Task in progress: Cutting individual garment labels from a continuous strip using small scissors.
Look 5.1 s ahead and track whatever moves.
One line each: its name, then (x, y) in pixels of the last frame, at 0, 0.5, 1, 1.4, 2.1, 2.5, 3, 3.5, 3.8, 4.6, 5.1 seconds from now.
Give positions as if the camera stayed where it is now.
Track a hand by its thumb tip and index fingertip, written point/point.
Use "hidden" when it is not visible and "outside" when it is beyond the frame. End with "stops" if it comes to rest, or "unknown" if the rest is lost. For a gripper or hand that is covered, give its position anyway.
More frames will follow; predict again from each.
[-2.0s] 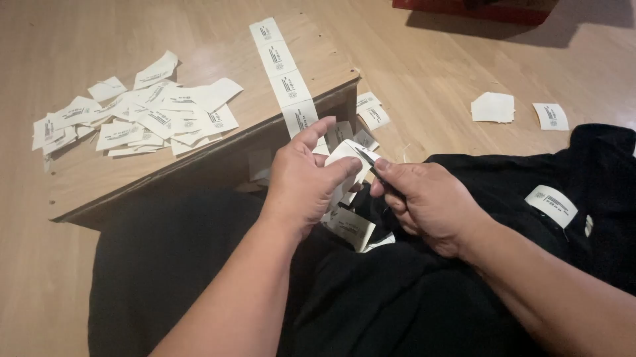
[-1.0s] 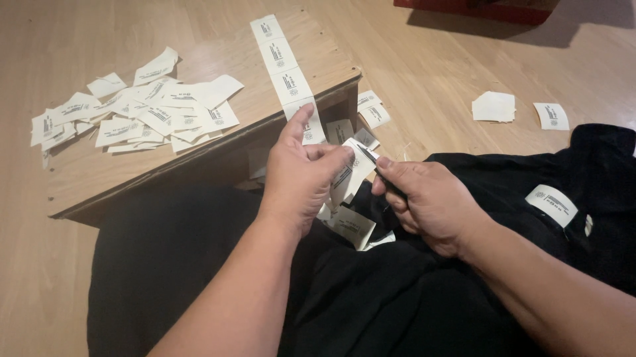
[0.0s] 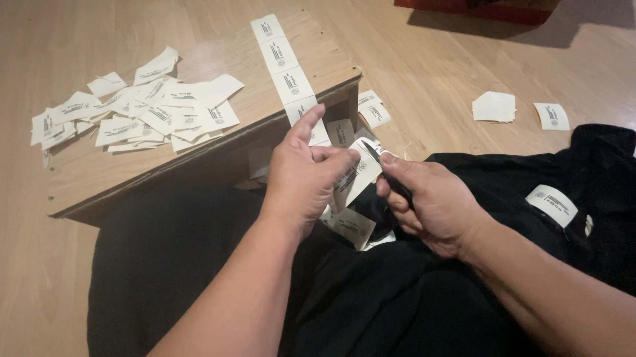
left hand: (352, 156)/(320, 111) (348, 153)/(312, 108) (346, 150)/(311, 107) (348, 151)/(308, 105) (352, 154)/(313, 107) (354, 159)/(317, 109) (363, 161)/(355, 125) (360, 163)/(364, 138) (363, 165)/(369, 137) (361, 158)/(366, 154) (357, 159)/(364, 157)

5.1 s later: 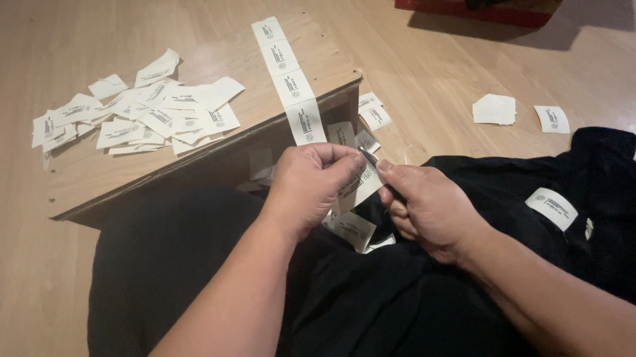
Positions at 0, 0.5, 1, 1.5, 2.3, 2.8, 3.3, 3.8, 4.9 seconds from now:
small black thread scissors: (379, 168) (411, 159) (413, 147) (414, 143) (382, 151) (366, 161) (368, 159) (370, 156) (369, 162)
single white garment label: (359, 182) (380, 178) (379, 171) (345, 146) (327, 156) (338, 162) (339, 163) (342, 164) (350, 175)
left hand: (358, 160)/(365, 158) (376, 182)/(387, 179) (374, 172)/(360, 158) (340, 143)/(339, 144) (344, 151)/(333, 144) (358, 151)/(347, 153) (358, 150)/(350, 155) (365, 152)/(356, 155) (361, 155)/(347, 137)
right hand: (380, 160)/(377, 198) (383, 168)/(398, 186) (383, 173)/(390, 165) (388, 157)/(383, 155) (387, 150)/(372, 176) (376, 164)/(375, 189) (375, 159)/(384, 192) (370, 152)/(383, 193) (376, 163)/(386, 199)

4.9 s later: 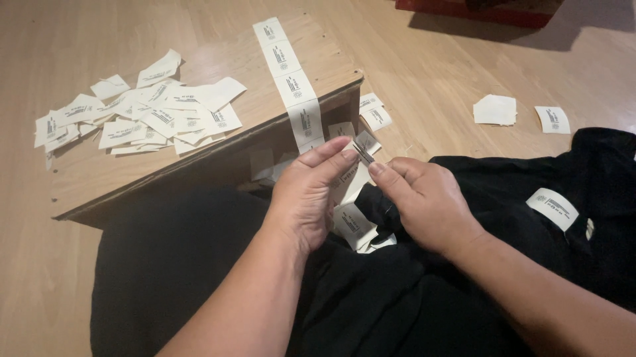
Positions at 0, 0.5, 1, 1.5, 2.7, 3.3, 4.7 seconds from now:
small black thread scissors: (371, 162) (372, 161) (373, 160) (378, 157) (429, 156) (426, 146) (411, 149)
single white garment label: (353, 175) (355, 177) (356, 177) (359, 175) (384, 227) stops
long strip of white labels: (299, 97) (299, 97) (299, 97) (299, 97) (307, 97) (321, 104) (331, 102)
left hand: (363, 154)/(349, 137) (368, 159)/(353, 142) (366, 156)/(353, 140) (370, 158)/(356, 142) (312, 121)/(326, 113) (316, 126)/(342, 132) (373, 156)/(376, 152)
right hand: (378, 163)/(388, 198) (380, 160)/(390, 202) (379, 159)/(391, 201) (384, 153)/(390, 195) (413, 163)/(395, 162) (387, 158)/(389, 138) (373, 163)/(386, 160)

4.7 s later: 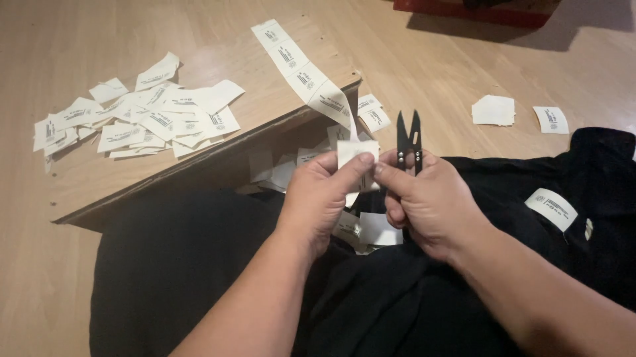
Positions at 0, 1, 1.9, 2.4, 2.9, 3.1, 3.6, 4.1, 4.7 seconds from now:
small black thread scissors: (408, 149) (382, 164) stops
left hand: (371, 157)/(374, 153) (364, 162)/(360, 161) (369, 169)/(367, 168) stops
right hand: (371, 163)/(384, 161) (380, 158)/(386, 195) (382, 161)/(373, 177) (383, 163)/(375, 181) (385, 166)/(379, 181) stops

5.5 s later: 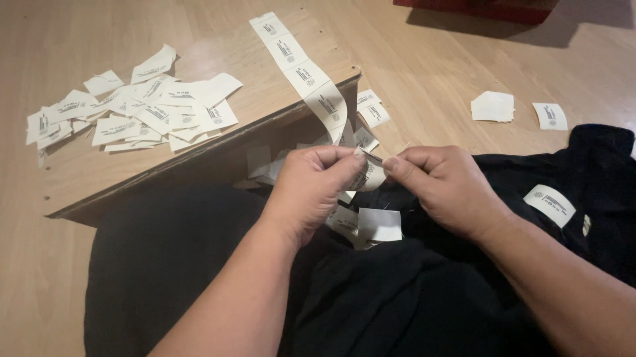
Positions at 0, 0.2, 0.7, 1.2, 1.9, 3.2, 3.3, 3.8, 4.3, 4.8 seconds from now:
small black thread scissors: (382, 162) (381, 163) (381, 165) (381, 164) (414, 143) (419, 160) (419, 159) (418, 167) (412, 171) (422, 162)
left hand: (365, 157)/(369, 154) (367, 163)/(371, 158) (367, 166)/(374, 159) (369, 166)/(376, 158) (362, 146)/(371, 139) (373, 197)/(376, 182) (381, 200)/(376, 201) (373, 182)/(369, 175) (373, 189)/(370, 178) (365, 185)/(363, 180)
right hand: (391, 159)/(382, 177) (387, 159)/(379, 177) (387, 158)/(379, 177) (390, 158)/(380, 177) (379, 155)/(392, 170) (387, 162)/(396, 170) (389, 158)/(399, 168) (384, 174)/(400, 173) (377, 177)/(396, 179) (385, 170)/(396, 170)

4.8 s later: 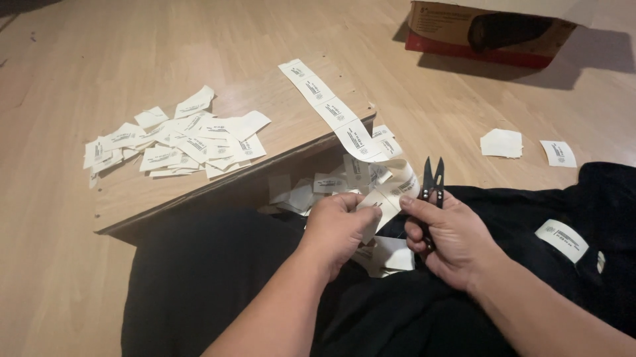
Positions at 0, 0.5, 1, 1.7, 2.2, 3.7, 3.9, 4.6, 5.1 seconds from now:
small black thread scissors: (432, 191) (431, 197) (416, 203) (430, 198) (425, 199) (440, 192) (435, 195) (422, 202) (424, 200)
left hand: (379, 212)/(377, 207) (374, 216)/(378, 206) (380, 237)/(392, 225) (384, 231)/(392, 228) (382, 234)/(392, 234) (375, 215)/(380, 216) (377, 213)/(382, 212) (378, 220)/(386, 216) (376, 225)/(383, 219)
right hand: (398, 198)/(408, 198) (406, 198)/(408, 199) (391, 212)/(396, 213) (394, 211)/(409, 205) (391, 216)/(402, 205) (404, 204)/(414, 197) (399, 208)/(410, 202) (390, 221)/(397, 212) (393, 216)/(400, 210)

